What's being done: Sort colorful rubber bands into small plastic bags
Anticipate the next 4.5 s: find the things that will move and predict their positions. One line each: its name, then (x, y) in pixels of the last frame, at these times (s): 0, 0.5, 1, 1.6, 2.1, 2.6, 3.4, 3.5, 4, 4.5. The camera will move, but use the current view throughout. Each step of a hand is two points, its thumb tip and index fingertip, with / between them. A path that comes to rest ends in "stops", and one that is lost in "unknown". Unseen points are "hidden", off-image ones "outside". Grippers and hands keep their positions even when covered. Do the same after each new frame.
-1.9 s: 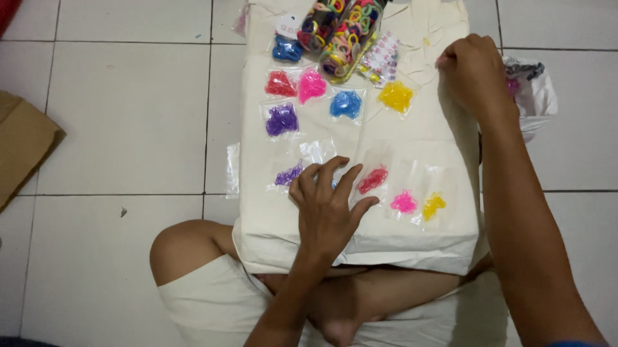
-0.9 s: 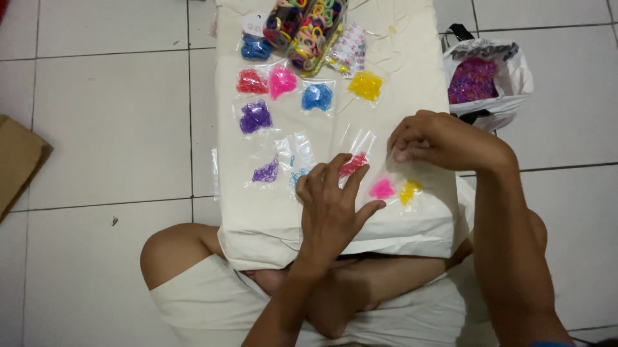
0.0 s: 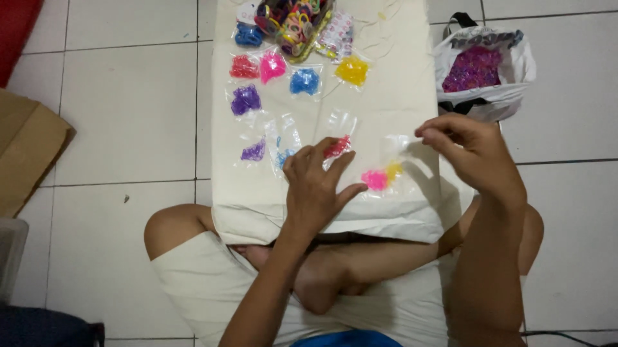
small clear bag of pink bands: (377, 176) (379, 177) (388, 163) (369, 164) (358, 144) stops
single yellow rubber band: (381, 15) (381, 15) (381, 15) (381, 15) (380, 20) (397, 80) (415, 127) (421, 126) (433, 149) hidden
left hand: (365, 186)/(350, 155) (373, 186)/(357, 150) (389, 229)/(371, 180) (363, 171)/(361, 159) (371, 174)/(363, 146) (380, 159)/(365, 144) (408, 164)/(396, 142) (405, 166)/(396, 147) (398, 172)/(397, 146) (401, 174)/(399, 147)
right hand: (424, 137)/(420, 129) (397, 171)/(397, 166) (404, 156)/(405, 153) (385, 148)/(386, 131) (386, 27)/(383, 25) (403, 85)/(404, 81) (418, 125)/(415, 128) (421, 126)/(419, 129) (436, 150)/(435, 147) (433, 159)/(428, 154)

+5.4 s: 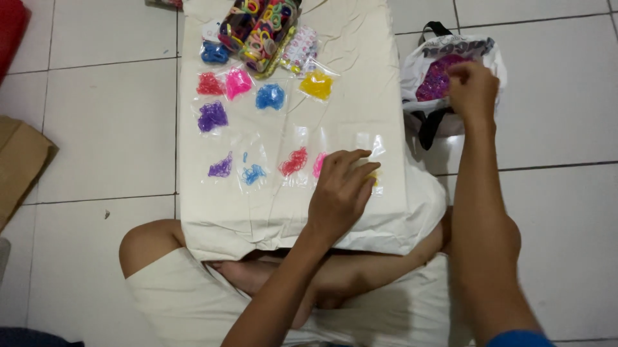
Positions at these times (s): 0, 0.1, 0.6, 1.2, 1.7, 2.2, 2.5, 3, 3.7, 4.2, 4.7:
clump of mixed-color rubber bands: hidden hidden hidden (456, 84) (481, 66) (412, 2) (346, 33) (342, 31) (350, 32) stops
left hand: (372, 176)/(378, 164) (376, 176)/(380, 164) (378, 173)/(382, 162) (376, 174)/(379, 163) (373, 175)/(378, 160) (372, 177)/(375, 163) (372, 177)/(375, 163) (371, 178)/(373, 164) (371, 179)/(374, 165) (371, 179)/(372, 166) (353, 229)/(361, 225)
right hand: (453, 79)/(450, 72) (434, 97)/(438, 84) (429, 111)/(430, 101) (453, 92)/(458, 81) (473, 75)/(479, 64) (402, 6)/outside (348, 41)/(347, 20) (350, 44)/(346, 11) (363, 23)/(359, 3) (379, 49)/(377, 41) (392, 92)/(391, 71)

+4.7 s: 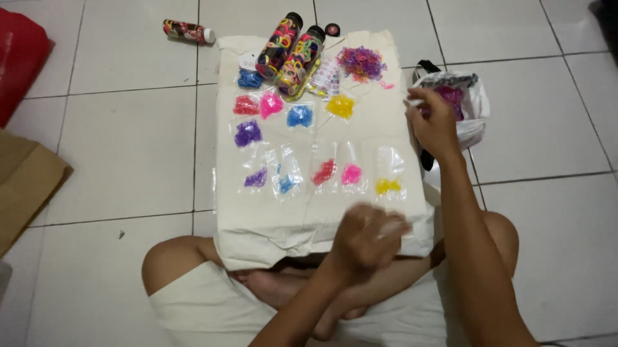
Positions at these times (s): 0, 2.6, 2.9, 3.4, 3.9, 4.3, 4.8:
small clear bag of pink bands: (351, 170) (351, 170) (351, 170) (351, 170) (351, 170) (351, 170) (370, 172)
left hand: (402, 227)/(408, 223) outside outside (329, 134)/(346, 112) (342, 154)/(341, 139) (341, 150)/(341, 142) (356, 139)/(355, 140)
right hand: (408, 110)/(407, 92) (396, 75)/(401, 74) (399, 71)/(400, 73) (405, 94)/(385, 87) (399, 100)/(399, 96) (388, 116)/(387, 111) (370, 144)/(374, 142)

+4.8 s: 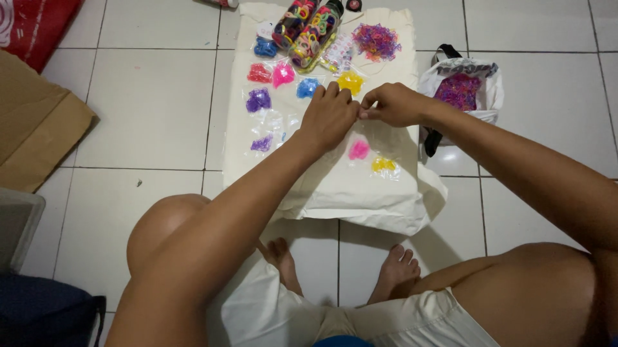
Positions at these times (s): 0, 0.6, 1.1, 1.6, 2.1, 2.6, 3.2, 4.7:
left hand: (352, 113)/(351, 113) (359, 108)/(358, 109) (357, 107)/(355, 104) (347, 108)/(352, 105) (315, 130)/(316, 109) (320, 129)/(320, 114) (339, 125)/(345, 103) (368, 112)/(363, 110)
right hand: (362, 118)/(368, 117) (370, 106)/(367, 108) (369, 115)/(368, 118) (375, 123)/(369, 120) (393, 99)/(377, 91) (415, 79)/(407, 74) (394, 92)/(397, 91) (376, 109)/(375, 113)

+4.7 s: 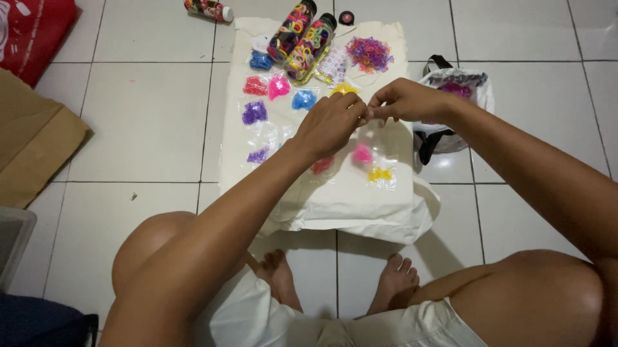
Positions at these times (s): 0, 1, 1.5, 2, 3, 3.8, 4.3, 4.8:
small clear bag of pink bands: (363, 148) (354, 161) stops
left hand: (364, 120)/(360, 118) (346, 135)/(343, 118) (326, 146)/(329, 128) (328, 130)/(333, 121) (334, 148)/(335, 130) (332, 135)/(329, 131) (326, 137)/(325, 135) (322, 138)/(321, 137)
right hand: (373, 117)/(372, 121) (415, 78)/(411, 73) (399, 66)/(397, 61) (395, 80)/(396, 79) (388, 81)/(384, 77) (392, 85)/(392, 80) (391, 85)/(389, 86) (393, 88)/(389, 87)

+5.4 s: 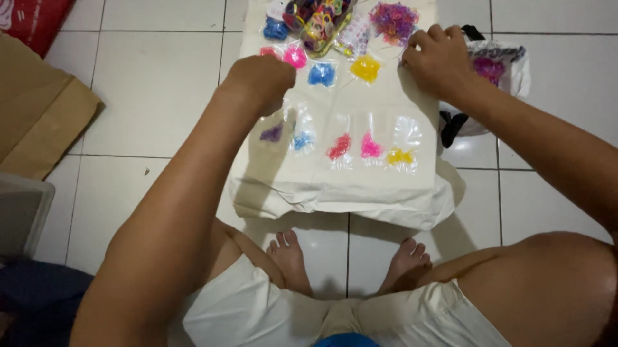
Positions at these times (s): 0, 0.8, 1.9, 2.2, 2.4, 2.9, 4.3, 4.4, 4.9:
small clear bag of blue bands: (302, 136) (302, 136) (302, 136) (302, 136) (305, 135) (317, 123) (316, 121) stops
left hand: (267, 93)/(277, 89) (290, 137)/(300, 108) (297, 120)/(290, 93) (303, 120)/(301, 104) (302, 107)/(305, 103) (322, 97)/(319, 94) (335, 95)/(325, 90) (335, 95)/(325, 90) (317, 91)/(324, 71)
right hand: (407, 60)/(410, 52) (406, 57)/(410, 51) (404, 59)/(407, 54) (400, 57)/(405, 54) (400, 57)/(403, 53) (371, 72)/(372, 69) (346, 95)/(341, 97) (345, 95)/(340, 99) (339, 94)/(342, 92)

